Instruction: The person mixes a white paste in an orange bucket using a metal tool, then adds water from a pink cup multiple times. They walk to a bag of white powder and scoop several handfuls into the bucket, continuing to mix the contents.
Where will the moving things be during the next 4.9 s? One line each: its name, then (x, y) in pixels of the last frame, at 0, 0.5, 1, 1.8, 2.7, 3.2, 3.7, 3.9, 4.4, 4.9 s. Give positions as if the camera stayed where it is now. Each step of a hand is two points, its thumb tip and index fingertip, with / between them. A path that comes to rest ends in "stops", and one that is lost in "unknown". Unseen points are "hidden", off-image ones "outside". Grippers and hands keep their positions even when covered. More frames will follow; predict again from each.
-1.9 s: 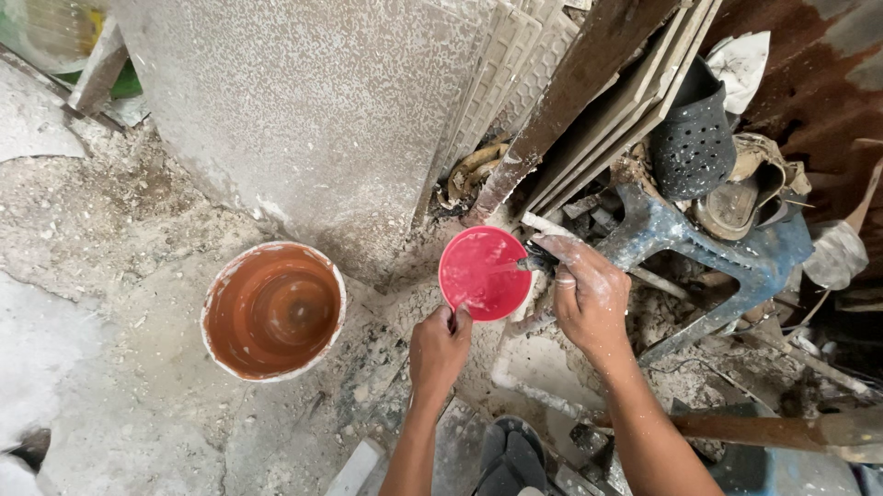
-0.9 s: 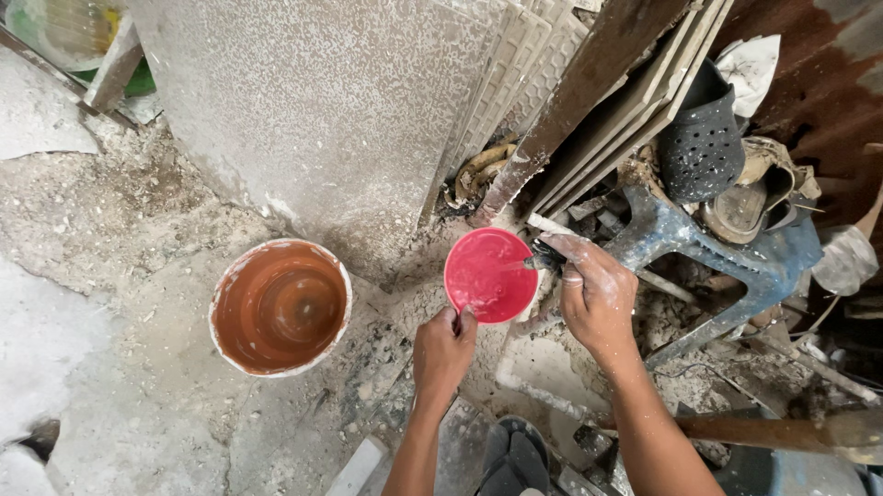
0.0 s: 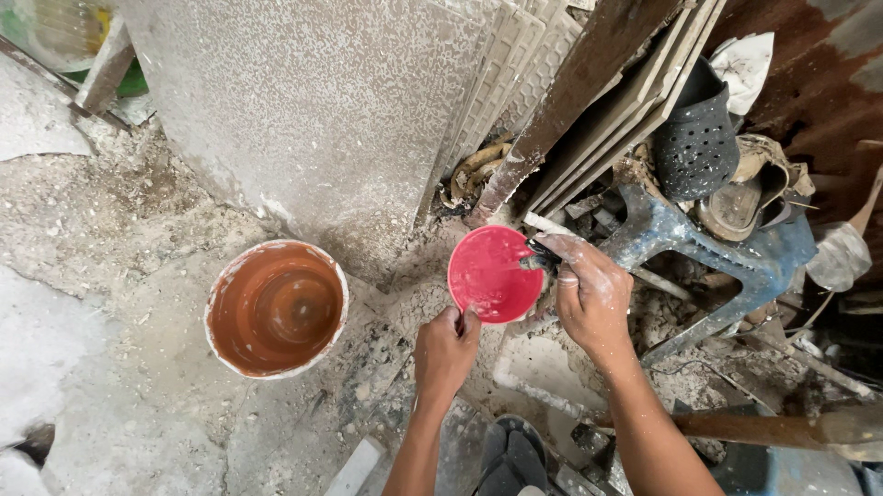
pink plastic cup: (495, 274) (495, 274) (491, 272) (441, 271) (236, 349) (201, 375) (203, 350) (226, 333) (345, 253) (499, 275)
black tap handle: (544, 254) (544, 254) (548, 264) (576, 275) (576, 275) (576, 275) (576, 275) (576, 275) (576, 275) (557, 253)
left hand: (472, 312)/(468, 331) (471, 314)/(470, 328) (469, 310)/(467, 329) (419, 312)/(417, 331) (251, 389)/(254, 409) (231, 405)/(228, 424) (249, 377)/(244, 391) (268, 366)/(258, 372) (360, 312)/(352, 308) (484, 323)/(471, 323)
right hand: (569, 258)/(545, 238) (571, 256)/(545, 236) (570, 261)/(539, 252) (593, 313)/(579, 338) (341, 337)/(338, 332) (339, 341)/(333, 331) (359, 346)/(352, 342) (389, 350)/(376, 343) (590, 309)/(582, 282) (527, 238)/(529, 224)

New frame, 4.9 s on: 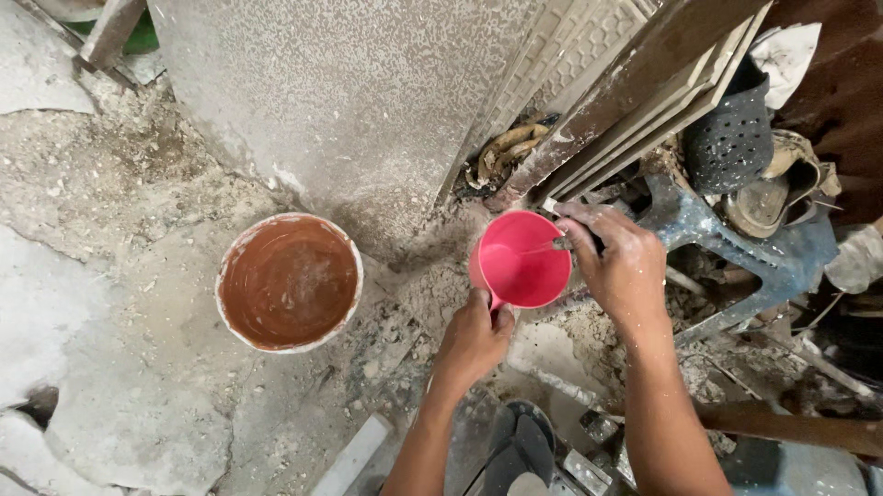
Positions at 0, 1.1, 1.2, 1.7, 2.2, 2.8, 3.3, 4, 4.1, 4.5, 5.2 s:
pink plastic cup: (521, 259) (501, 245) (503, 245) (500, 247) (500, 249) stops
left hand: (505, 307)/(491, 307) (488, 286)/(477, 294) (487, 286)/(481, 296) (482, 286)/(477, 294) (480, 286)/(476, 291) (477, 288)/(474, 296) (475, 291)/(472, 306) (472, 291)/(469, 301) (473, 290)/(470, 302) (473, 292)/(472, 307) (472, 292)/(472, 309)
right hand: (562, 223)/(564, 208) (607, 239)/(578, 219) (609, 240)/(577, 221) stops

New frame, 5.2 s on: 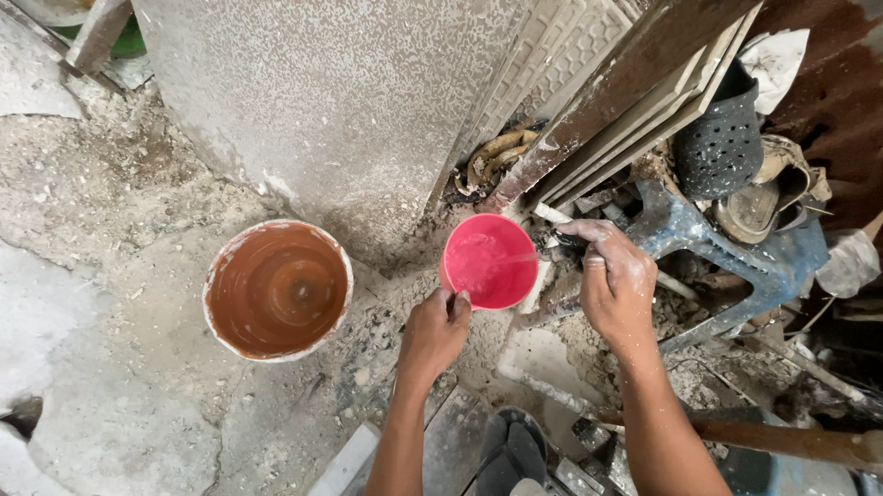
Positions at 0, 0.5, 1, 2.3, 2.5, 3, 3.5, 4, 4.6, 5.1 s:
pink plastic cup: (490, 262) (490, 261) (492, 261) (493, 262) (487, 259) (339, 271) (215, 352) (244, 299) outside outside
black tap handle: (570, 242) (570, 248) (569, 253) (576, 250) (591, 261) stops
left hand: (462, 299)/(462, 316) (463, 297)/(462, 316) (465, 298)/(464, 318) (467, 299)/(464, 322) (463, 298)/(457, 314) (342, 325)/(336, 335) (260, 380)/(247, 382) (275, 343)/(269, 335) outside (240, 207)/(209, 188)
right hand: (602, 249)/(569, 225) (597, 250)/(564, 232) (600, 256)/(562, 239) (603, 265)/(581, 285) (606, 267)/(589, 285) (434, 328)/(430, 331) (350, 320)/(338, 314) (405, 300)/(392, 294) (489, 356)/(467, 343) (365, 286)/(366, 274)

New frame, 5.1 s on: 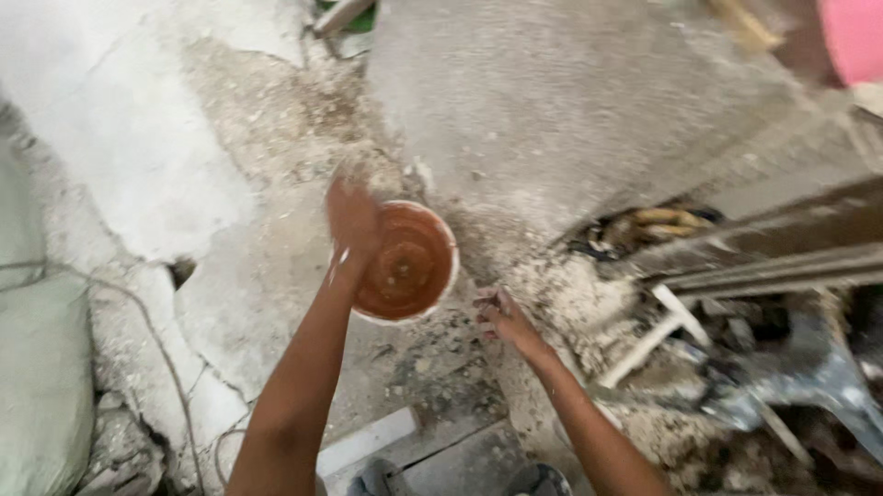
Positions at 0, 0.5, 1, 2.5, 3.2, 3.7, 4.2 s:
orange bucket: (400, 262) (389, 275) (252, 442) outside outside outside outside
left hand: (397, 184)/(381, 160) (322, 262)/(319, 271) outside outside outside outside outside
right hand: (467, 291)/(469, 281) (398, 252)/(410, 264) (340, 382)/(384, 392) outside outside outside outside

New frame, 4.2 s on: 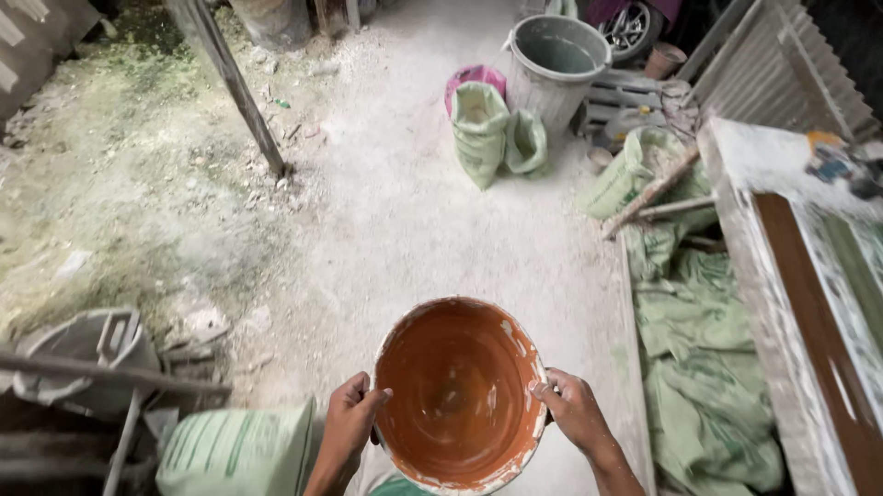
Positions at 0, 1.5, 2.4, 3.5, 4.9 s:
orange bucket: (459, 394) (434, 56) (441, 136) (486, 197) (485, 169)
left hand: (387, 390)/(369, 404) (406, 40)/(403, 39) (428, 110)/(426, 115) (460, 179)/(464, 186) (483, 97)/(481, 100)
right hand: (535, 383)/(530, 390) (457, 74)/(456, 84) (463, 135)/(464, 145) (503, 206)/(511, 218) (487, 121)/(490, 127)

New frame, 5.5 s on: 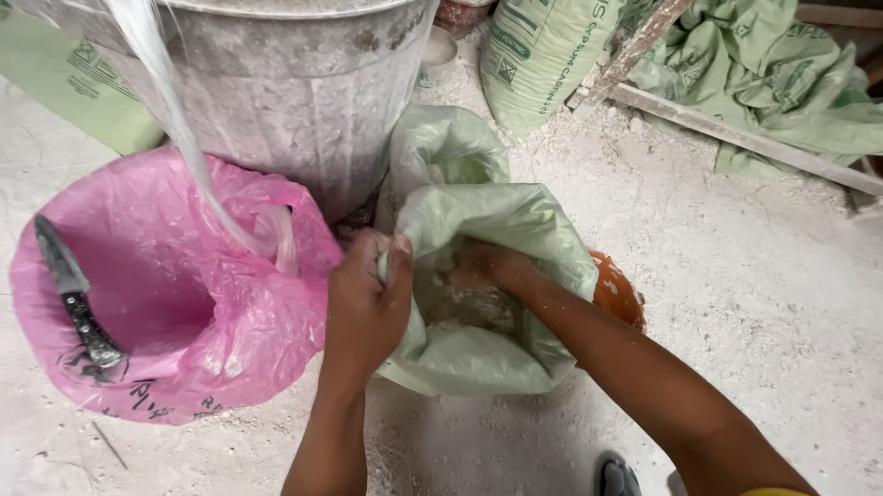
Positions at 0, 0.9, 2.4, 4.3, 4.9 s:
light green bag of white powder: (483, 289) (492, 314) (497, 300) stops
left hand: (405, 246)/(405, 258) (445, 333)/(401, 265) (455, 296)/(403, 251) (433, 278)/(423, 231) (425, 269)/(426, 228)
right hand: (443, 279)/(440, 274) (399, 265)/(390, 252) (417, 284)/(415, 275) (407, 262)/(375, 224) (425, 300)/(415, 282)

